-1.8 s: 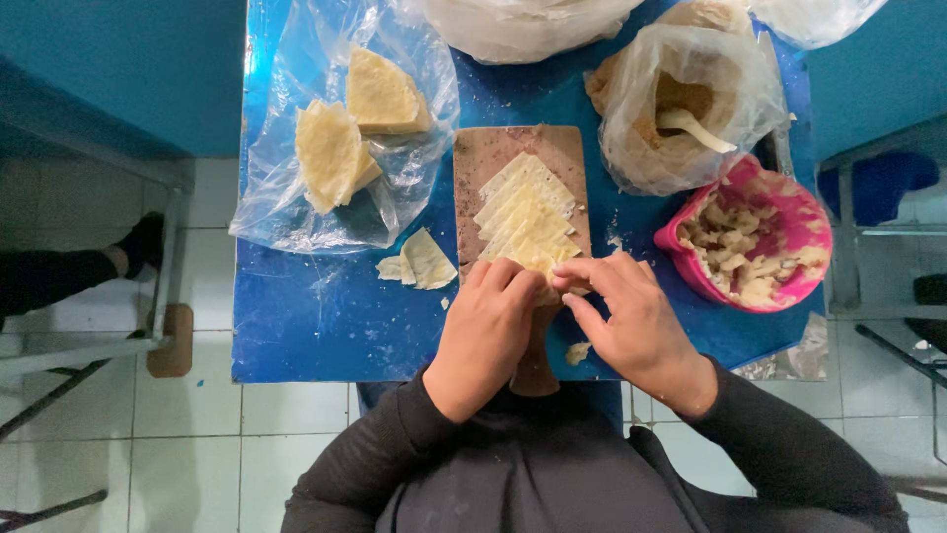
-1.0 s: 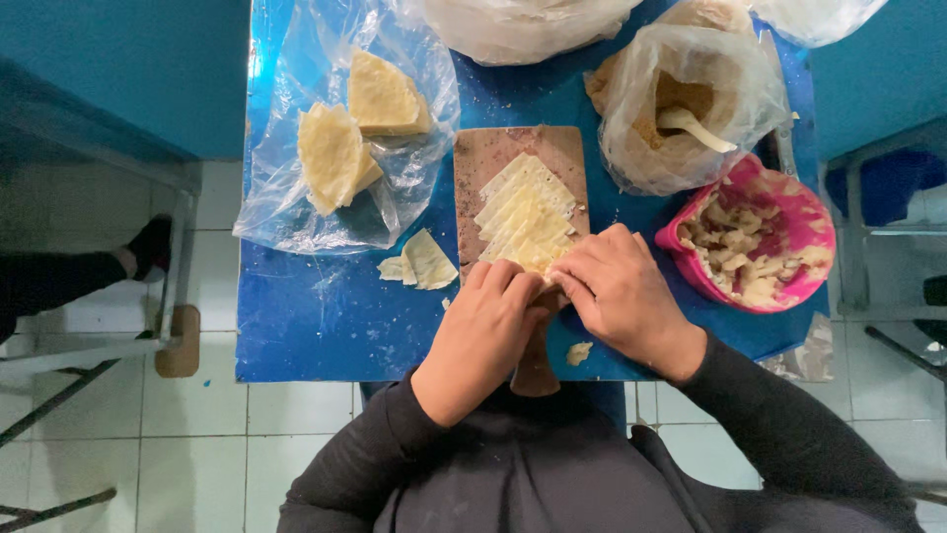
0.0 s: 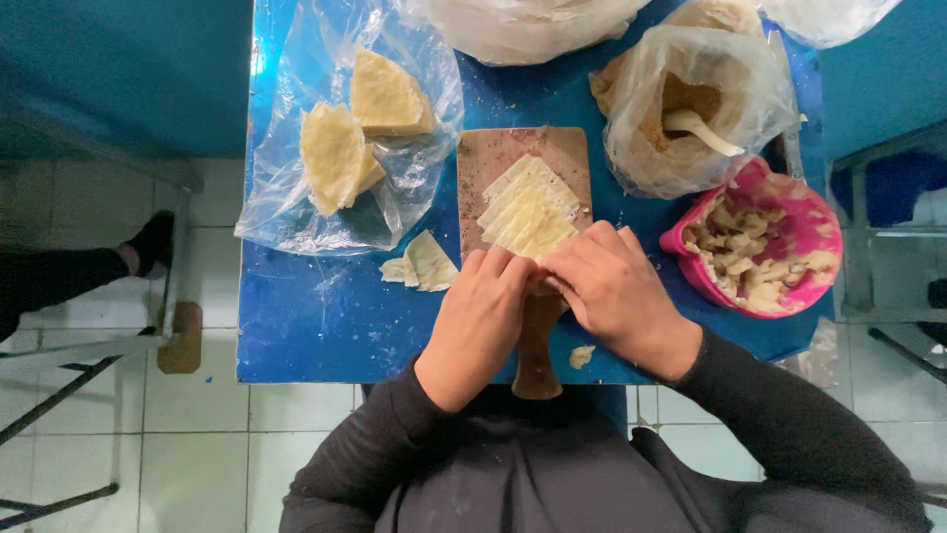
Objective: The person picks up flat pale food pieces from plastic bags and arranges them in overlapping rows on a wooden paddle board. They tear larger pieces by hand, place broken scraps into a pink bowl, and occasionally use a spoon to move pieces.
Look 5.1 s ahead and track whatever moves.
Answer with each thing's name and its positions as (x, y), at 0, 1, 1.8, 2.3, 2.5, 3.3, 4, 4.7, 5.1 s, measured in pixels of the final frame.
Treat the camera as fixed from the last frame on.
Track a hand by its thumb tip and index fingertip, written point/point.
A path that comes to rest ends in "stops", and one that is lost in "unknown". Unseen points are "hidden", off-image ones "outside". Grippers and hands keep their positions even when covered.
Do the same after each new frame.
cream plastic spoon: (700, 130) (700, 130) (700, 130) (700, 130) (700, 130) (690, 126) (723, 114) (580, 257) (696, 184)
pale pastry wrapper: (540, 264) (540, 257) (534, 244) (537, 223) (550, 234) hidden hidden hidden hidden
left hand: (519, 292)/(530, 277) (516, 276)/(525, 264) (509, 268)/(523, 246) (517, 257)/(510, 216) (531, 262)/(527, 217) unknown
right hand: (555, 284)/(547, 270) (549, 262)/(549, 257) (556, 256)/(538, 239) (560, 225)/(556, 198) (575, 227)/(574, 209) (693, 154)/(695, 123) (759, 86)/(748, 96) (605, 269)/(601, 255) (721, 201)/(718, 197)

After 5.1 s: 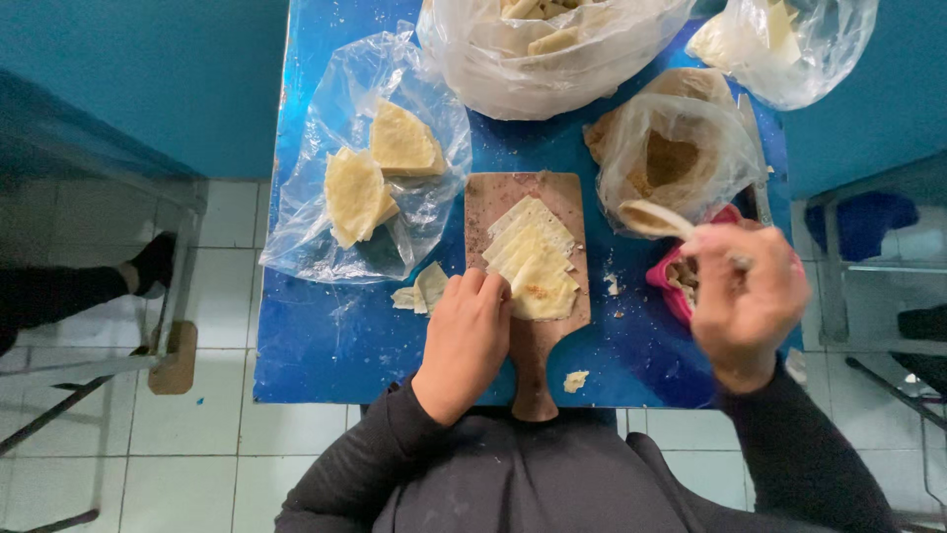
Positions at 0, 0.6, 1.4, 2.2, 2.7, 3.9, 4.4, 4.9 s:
cream plastic spoon: (678, 227) (692, 181) (692, 194) (700, 186) (657, 177) stops
left hand: (506, 302)/(501, 296) (513, 302)/(514, 289) (514, 303)/(518, 276) (528, 295)/(529, 267) (534, 297)/(538, 270) (524, 319)/(537, 296) (527, 300)/(529, 290) (520, 297)/(528, 288)
right hand: (700, 243)/(697, 239) (726, 164)/(713, 168) (738, 190)/(725, 188) (697, 213)/(700, 205) (570, 305)/(575, 290) (562, 327)/(550, 302) (550, 295)/(557, 292) (554, 301)/(549, 285)

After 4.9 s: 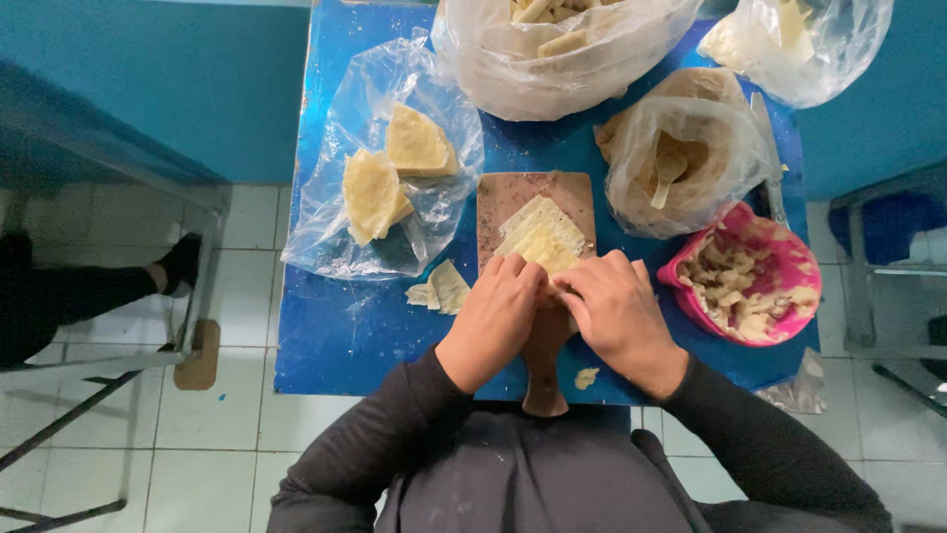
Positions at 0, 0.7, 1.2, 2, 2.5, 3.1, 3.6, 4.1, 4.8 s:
cream plastic spoon: (667, 175) (667, 175) (667, 175) (667, 175) (667, 175) (701, 162) (701, 161) (680, 231) (610, 267)
pale pastry wrapper: (549, 281) (551, 279) (544, 280) (543, 256) (567, 260) hidden hidden hidden hidden
left hand: (532, 296)/(539, 287) (527, 298)/(539, 287) (526, 294)/(534, 282) (515, 265)/(526, 241) (554, 265)/(565, 242) (560, 97)/(558, 40) (523, 286)/(509, 272) (519, 294)/(503, 282) (529, 286)/(533, 263)
right hand: (565, 299)/(560, 284) (562, 296)/(558, 284) (559, 290)/(557, 279) (575, 274)/(555, 248) (637, 253)/(630, 237) (705, 162)/(715, 164) (735, 153)/(727, 161) (741, 232)/(726, 229) (659, 264)/(647, 262)

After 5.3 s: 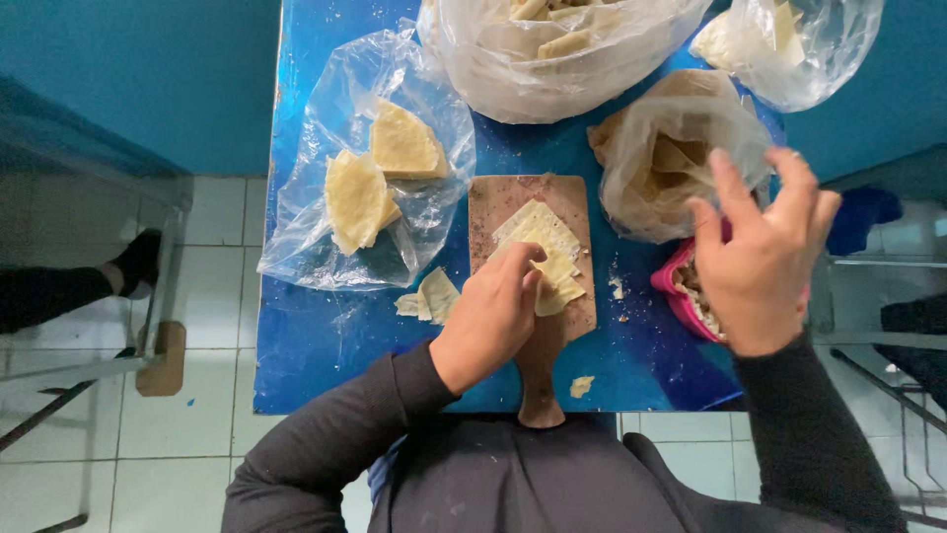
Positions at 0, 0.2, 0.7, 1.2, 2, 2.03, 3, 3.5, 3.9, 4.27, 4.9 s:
pale pastry wrapper: (552, 281) (555, 282) (548, 282) (545, 279) (543, 272) (543, 273) (541, 266) (538, 259) (530, 244) (547, 226) (621, 62)
left hand: (536, 276)/(539, 256) (537, 290)/(541, 265) (527, 299)/(539, 274) (535, 310)/(535, 297) (525, 291)/(531, 283) (527, 294)/(531, 284) (513, 284)/(525, 273) (514, 282)/(525, 270) (511, 269)/(516, 237) (528, 259)/(506, 204) (561, 74)/(580, 32)
right hand: (690, 215)/(701, 184) (587, 281)/(595, 271) (567, 297)/(565, 281) (561, 308)/(551, 291) (554, 290)/(545, 276) (552, 293)/(545, 278) (551, 271)/(547, 264) (551, 270)/(541, 258) (554, 272)/(536, 241) (566, 234)/(565, 213) (708, 187)/(737, 158)

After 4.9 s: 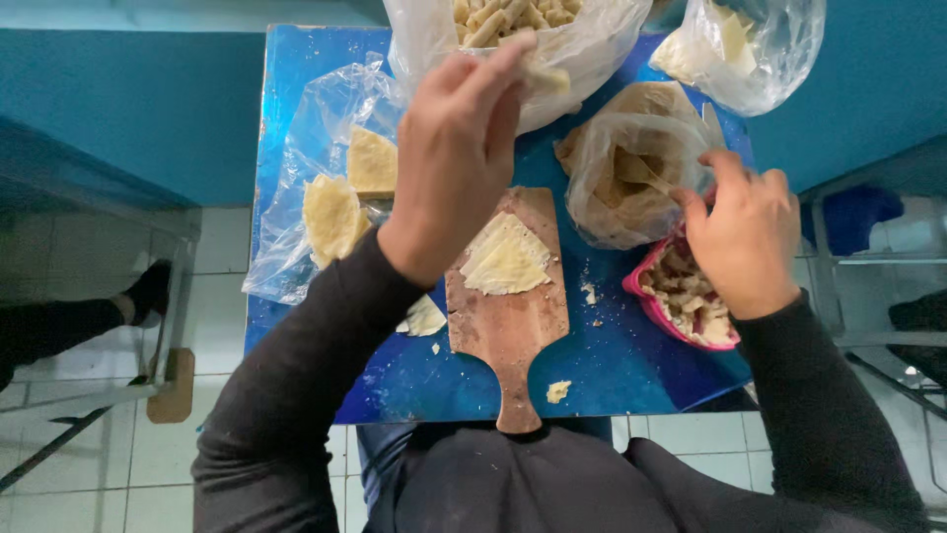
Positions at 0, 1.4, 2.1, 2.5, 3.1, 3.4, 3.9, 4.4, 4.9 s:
cream plastic spoon: (656, 181) (583, 255) (556, 262) (554, 265) (642, 185) stops
left hand: (511, 94)/(522, 55) (482, 282)/(473, 273) (491, 274)/(491, 257) (493, 275)/(497, 253) (507, 267)/(508, 241) (510, 274)/(514, 250) (510, 284)/(521, 266) (511, 298)/(515, 277) (507, 268)/(502, 253)
right hand: (677, 192)/(702, 163) (625, 250)/(614, 243) (589, 272)/(583, 258) (595, 269)/(588, 257) (643, 229)/(645, 200) (550, 282)/(558, 277) (541, 274)/(542, 261) (534, 274)/(533, 268) (528, 266)/(535, 262)

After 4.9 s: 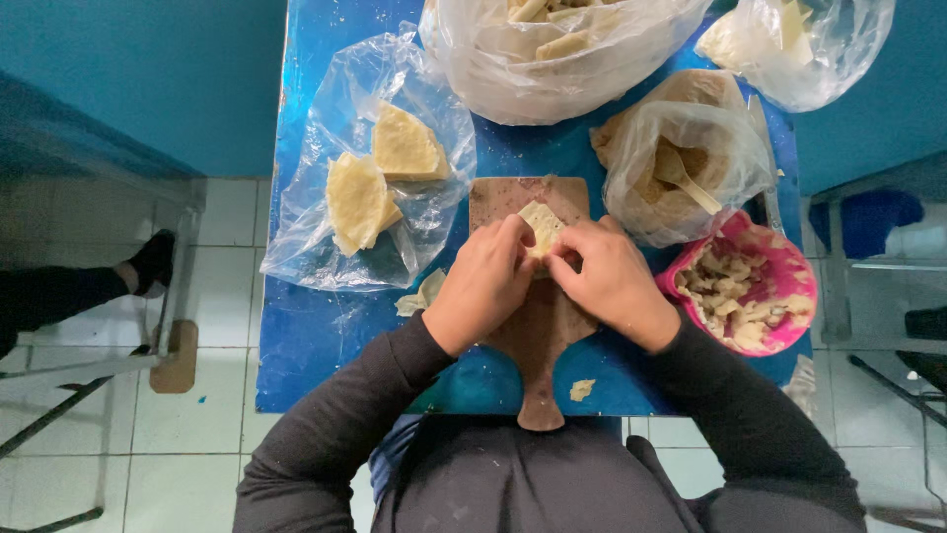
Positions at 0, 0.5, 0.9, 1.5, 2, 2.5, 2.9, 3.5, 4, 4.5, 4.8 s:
cream plastic spoon: (685, 181) (685, 181) (685, 181) (685, 181) (685, 181) (685, 181) (685, 181) (697, 167) (713, 174) (583, 244) (569, 255)
pale pastry wrapper: (540, 253) (540, 253) (539, 250) (538, 253) (538, 253) (533, 229) (558, 248) hidden hidden hidden hidden
left hand: (530, 259)/(526, 243) (522, 267)/(528, 258) (527, 254)/(524, 246) (517, 263)/(528, 254) (523, 263)/(525, 250) (508, 231)/(525, 206) (549, 257)/(560, 232) (554, 1)/outside (506, 250)/(497, 236) (491, 255)/(491, 246) (502, 256)/(498, 247)
right hand: (552, 258)/(558, 254) (553, 264)/(547, 257) (551, 252)/(554, 245) (551, 262)/(547, 254) (552, 258)/(550, 250) (565, 247)/(545, 227) (589, 243)/(587, 224) (703, 170)/(707, 155) (761, 176)/(747, 172) (630, 252)/(617, 240) (625, 300)/(590, 270)

